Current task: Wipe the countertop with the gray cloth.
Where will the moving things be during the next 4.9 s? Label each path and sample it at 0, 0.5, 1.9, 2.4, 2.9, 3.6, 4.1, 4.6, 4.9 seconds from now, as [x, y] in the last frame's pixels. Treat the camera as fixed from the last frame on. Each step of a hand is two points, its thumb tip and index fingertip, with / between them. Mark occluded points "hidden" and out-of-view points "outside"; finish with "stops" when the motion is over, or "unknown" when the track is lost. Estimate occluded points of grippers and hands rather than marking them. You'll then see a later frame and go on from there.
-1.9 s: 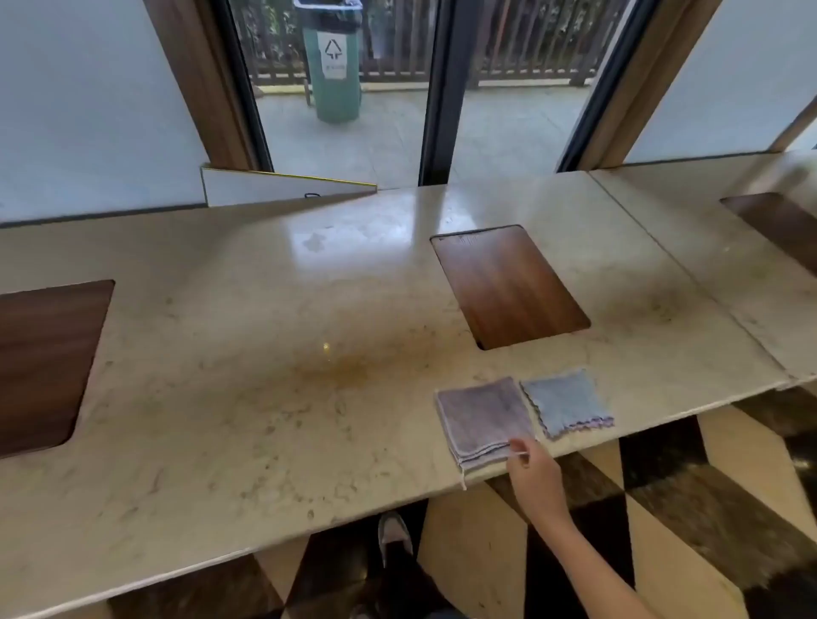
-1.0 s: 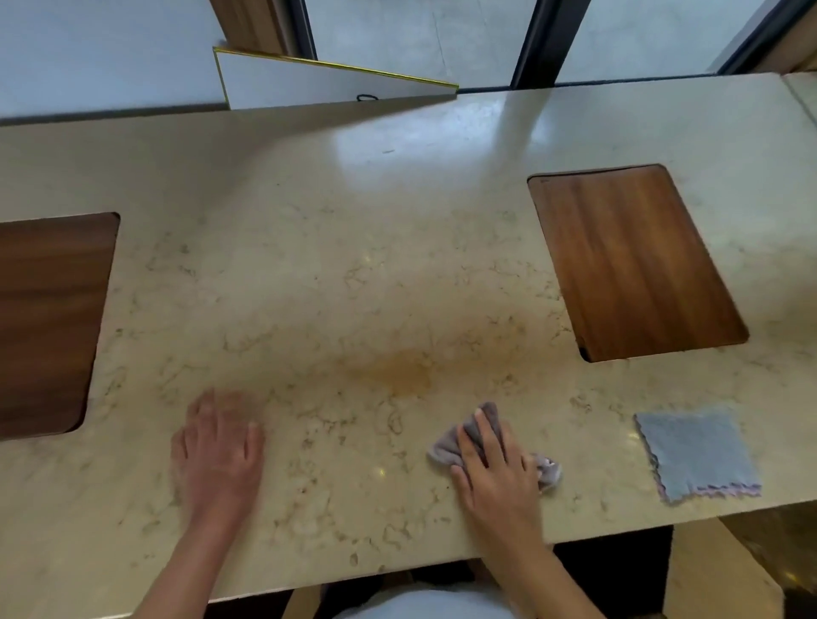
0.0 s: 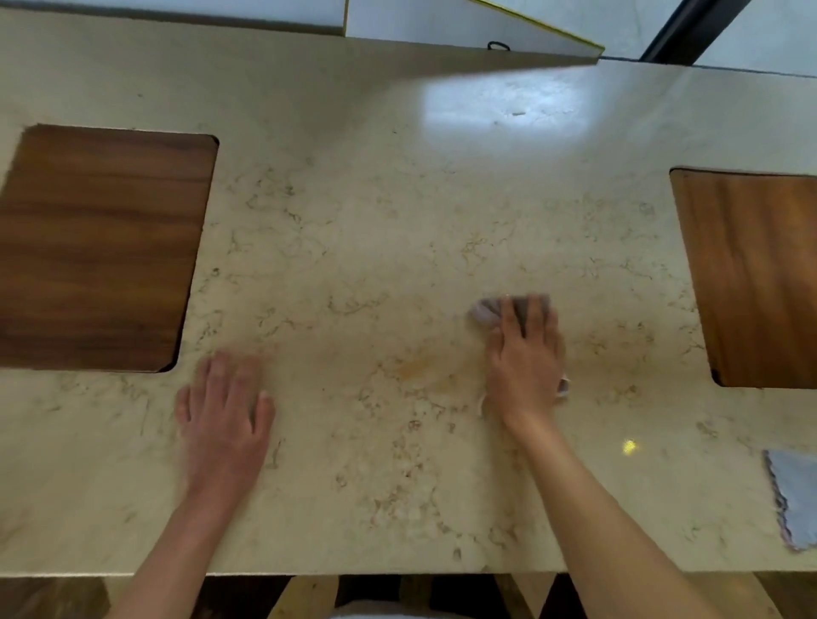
gray-purple cloth: [517, 334] [443, 323] [326, 380] [460, 348] [638, 447] [548, 315] [453, 382] [289, 414] [443, 319]
left hand: [261, 394]/[244, 361] [245, 396]/[226, 358] [311, 269]/[318, 237] [317, 266]/[320, 238] [462, 276]/[478, 248] [248, 499]/[206, 480] [271, 511]/[229, 504] [268, 513]/[226, 504] [274, 512]/[212, 526]
right hand: [499, 331]/[507, 306] [426, 317]/[431, 291] [300, 396]/[293, 360] [437, 349]/[442, 323] [619, 433]/[643, 408] [524, 317]/[535, 296] [457, 404]/[424, 382] [291, 435]/[257, 422] [442, 339]/[414, 316]

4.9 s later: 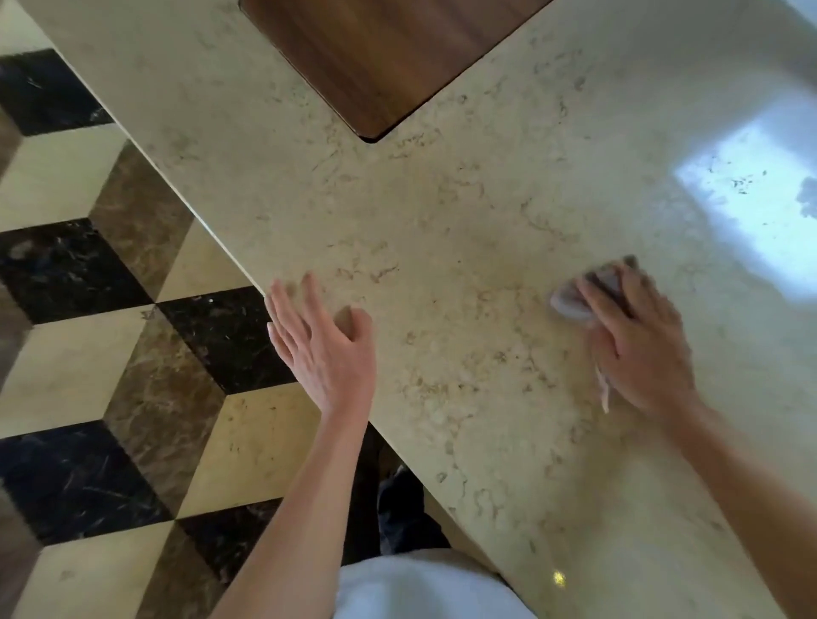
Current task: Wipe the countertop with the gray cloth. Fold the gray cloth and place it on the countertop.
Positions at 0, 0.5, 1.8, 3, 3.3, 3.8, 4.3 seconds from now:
gray-purple cloth: [608, 304] [581, 393] [803, 542] [661, 433] [545, 494] [521, 511] [534, 527]
left hand: [348, 312]/[305, 277] [399, 366]/[317, 358] [540, 456]/[538, 381] [433, 349]/[446, 298] [431, 352]/[444, 301] [515, 427]/[515, 399] [514, 443]/[496, 442]
right hand: [589, 319]/[582, 280] [564, 408]/[549, 366] [768, 506]/[794, 486] [630, 399]/[663, 385] [514, 487]/[551, 460] [591, 540]/[603, 518] [606, 512]/[604, 515]

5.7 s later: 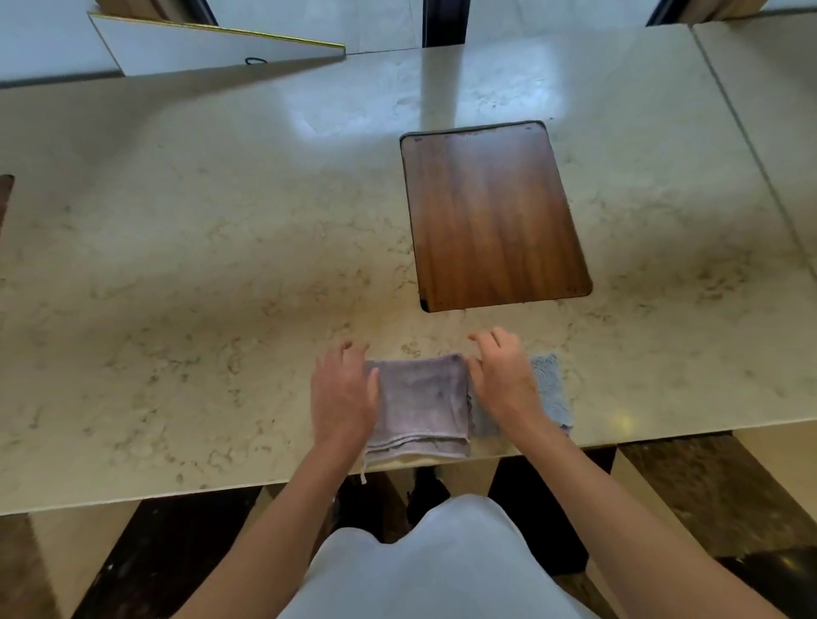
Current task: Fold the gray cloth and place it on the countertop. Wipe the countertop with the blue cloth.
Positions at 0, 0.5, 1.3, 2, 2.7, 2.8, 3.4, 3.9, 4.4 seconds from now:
blue cloth with scalloped edge: [534, 393] [501, 398] [523, 360] [297, 421] [316, 428] [310, 429] [328, 418] [321, 423] [311, 419]
left hand: [375, 373]/[363, 347] [412, 393]/[401, 361] [478, 331]/[478, 330] [210, 433]/[218, 429] [254, 389]/[251, 387] [238, 391]/[237, 389] [20, 442]/[27, 427] [23, 425]/[20, 397] [27, 424]/[19, 395]
right hand: [465, 355]/[470, 339] [523, 364]/[518, 338] [582, 331]/[586, 333] [342, 404]/[323, 409] [349, 387]/[339, 376] [333, 394]/[331, 377] [283, 388]/[332, 386] [268, 411]/[310, 382] [251, 414]/[285, 379]

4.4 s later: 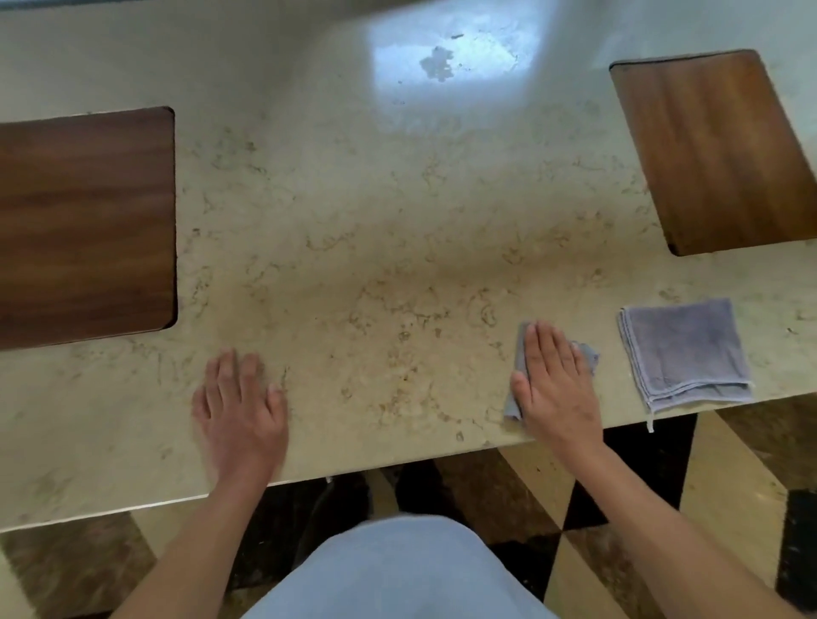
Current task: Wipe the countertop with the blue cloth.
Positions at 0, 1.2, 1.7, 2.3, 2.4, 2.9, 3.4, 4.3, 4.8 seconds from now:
blue cloth with scalloped edge: [549, 373] [276, 359] [208, 417] [255, 245] [259, 223] [321, 221] [388, 210] [379, 408] [354, 386]
left hand: [271, 389]/[246, 359] [155, 414]/[139, 377] [144, 416]/[139, 380] [150, 416]/[144, 380] [150, 416]/[143, 380] [207, 388]/[199, 356] [246, 356]/[220, 329] [244, 357]/[220, 329] [248, 338]/[223, 322]
right hand: [521, 367]/[539, 330] [246, 346]/[272, 302] [192, 415]/[212, 371] [221, 247]/[223, 218] [223, 224]/[226, 195] [302, 236]/[292, 206] [375, 241]/[357, 205] [371, 459]/[336, 436] [337, 438]/[309, 413]

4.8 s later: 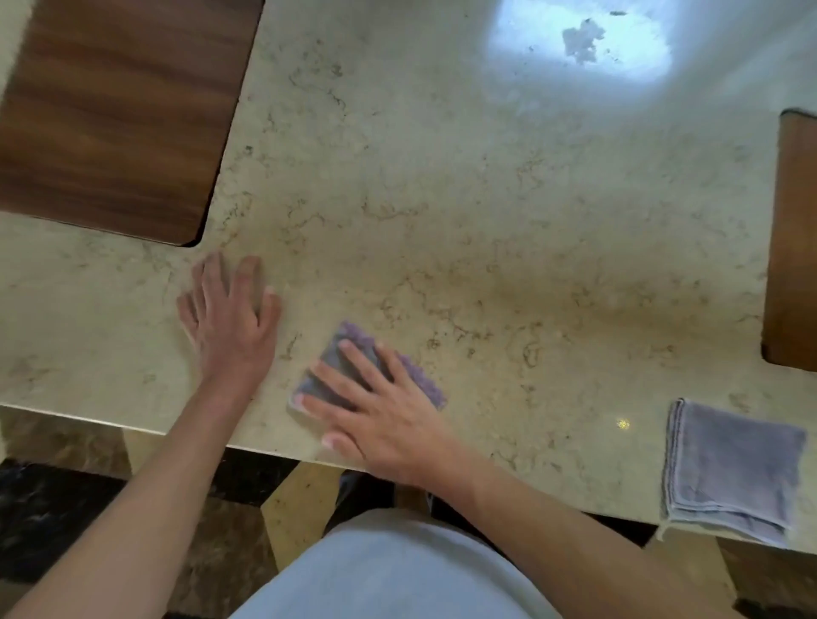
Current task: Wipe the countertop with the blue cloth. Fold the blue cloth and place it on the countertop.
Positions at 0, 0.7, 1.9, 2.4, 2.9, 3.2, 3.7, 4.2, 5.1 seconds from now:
blue cloth with scalloped edge: [364, 379] [504, 454] [726, 278] [584, 304] [411, 209] [552, 335] [492, 439] [495, 391] [484, 421]
left hand: [269, 289]/[247, 261] [415, 309]/[396, 269] [418, 307]/[396, 268] [404, 302]/[386, 273] [297, 293]/[275, 262] [293, 294]/[276, 260] [292, 296]/[279, 264] [393, 359]/[395, 321] [456, 339]/[463, 340]
right hand: [328, 430]/[307, 391] [493, 523]/[456, 497] [712, 275]/[734, 237] [555, 321]/[560, 273] [384, 243]/[370, 199] [519, 362]/[516, 319] [463, 464]/[463, 419] [457, 405]/[468, 362] [457, 349]/[455, 332]

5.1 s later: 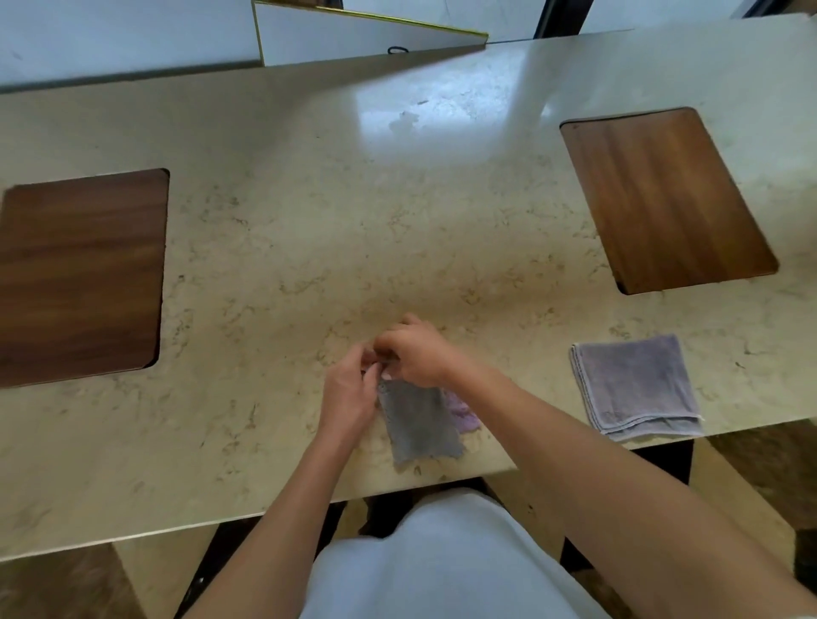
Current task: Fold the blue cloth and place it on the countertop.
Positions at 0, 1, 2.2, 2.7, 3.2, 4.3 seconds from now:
blue cloth with scalloped edge: [424, 419] [439, 303] outside outside outside [768, 371]
left hand: [377, 361]/[382, 359] [376, 315]/[377, 318] [747, 278]/[755, 281] [813, 278]/outside [800, 330]/[799, 313] [728, 363]/[726, 360]
right hand: [384, 369]/[380, 357] [481, 266]/[486, 270] outside outside outside [793, 350]/[808, 353]

